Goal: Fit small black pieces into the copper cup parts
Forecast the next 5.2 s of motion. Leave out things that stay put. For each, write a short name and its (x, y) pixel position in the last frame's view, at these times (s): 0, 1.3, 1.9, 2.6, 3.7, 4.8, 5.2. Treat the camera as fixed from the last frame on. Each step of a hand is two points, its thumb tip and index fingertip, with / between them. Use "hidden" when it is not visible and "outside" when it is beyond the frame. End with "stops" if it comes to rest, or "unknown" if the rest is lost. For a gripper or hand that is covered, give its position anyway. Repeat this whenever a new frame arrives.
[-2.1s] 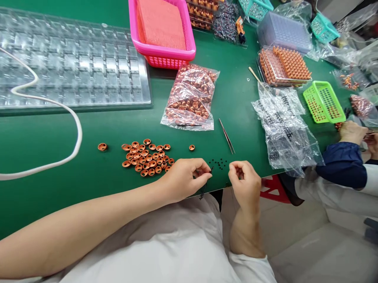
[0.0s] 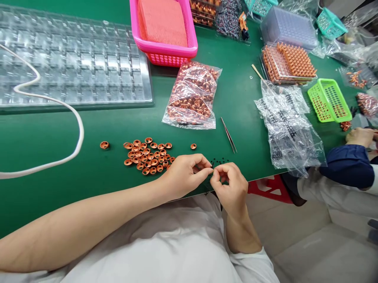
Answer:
left hand: (212, 170)/(210, 173) (210, 169)/(211, 173) (211, 165)/(209, 168) (212, 167)/(211, 168) (211, 169)/(209, 171) (212, 165)/(209, 166) (213, 165)/(209, 165)
right hand: (218, 170)/(216, 174) (220, 168)/(218, 172) (223, 158)/(220, 163) (219, 169)/(217, 170) (225, 162)/(221, 166) (221, 158)/(215, 155) (225, 160)/(219, 154)

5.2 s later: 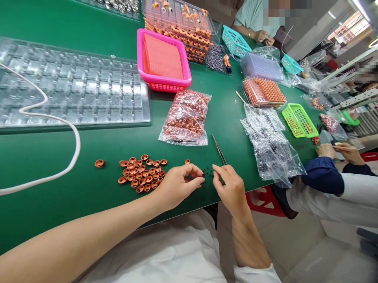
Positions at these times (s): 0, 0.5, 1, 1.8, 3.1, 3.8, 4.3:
left hand: (206, 179)/(202, 179) (208, 182)/(204, 181) (209, 186)/(207, 187) (205, 180)/(203, 183) (207, 181)/(204, 183) (208, 186)/(208, 187) (205, 184)/(204, 188)
right hand: (218, 174)/(211, 168) (209, 186)/(209, 190) (211, 184)/(211, 188) (221, 171)/(219, 175) (212, 184)/(210, 186) (212, 186)/(212, 191) (212, 185)/(209, 188)

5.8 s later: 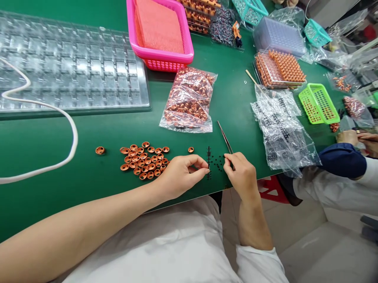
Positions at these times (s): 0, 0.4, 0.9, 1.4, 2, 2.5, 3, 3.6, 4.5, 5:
right hand: (229, 158)/(223, 157) (221, 172)/(219, 172) (216, 176)/(215, 180) (213, 171)/(210, 176) (227, 166)/(226, 167) (230, 161)/(226, 165) (230, 161)/(226, 164) (216, 176)/(215, 178) (214, 174)/(211, 176) (231, 164)/(229, 166)

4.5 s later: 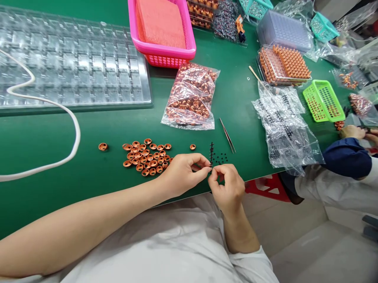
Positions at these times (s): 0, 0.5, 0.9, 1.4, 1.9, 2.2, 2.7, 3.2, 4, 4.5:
right hand: (216, 171)/(213, 173) (233, 162)/(231, 163) (234, 162)/(231, 165) (235, 161)/(230, 164) (224, 172)/(221, 172) (218, 175)/(217, 178) (218, 173)/(216, 177) (214, 170)/(212, 173) (234, 165)/(231, 168) (235, 165)/(231, 168)

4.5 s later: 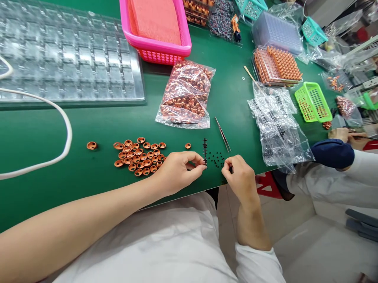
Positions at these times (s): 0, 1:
right hand: (230, 163)/(226, 167) (211, 170)/(208, 174)

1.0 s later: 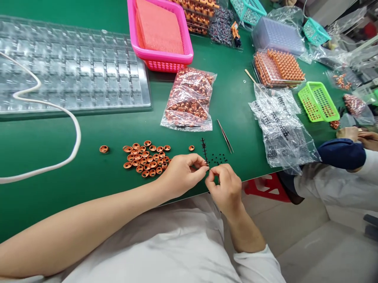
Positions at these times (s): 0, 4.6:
right hand: (214, 172)/(211, 175) (288, 134)/(292, 131)

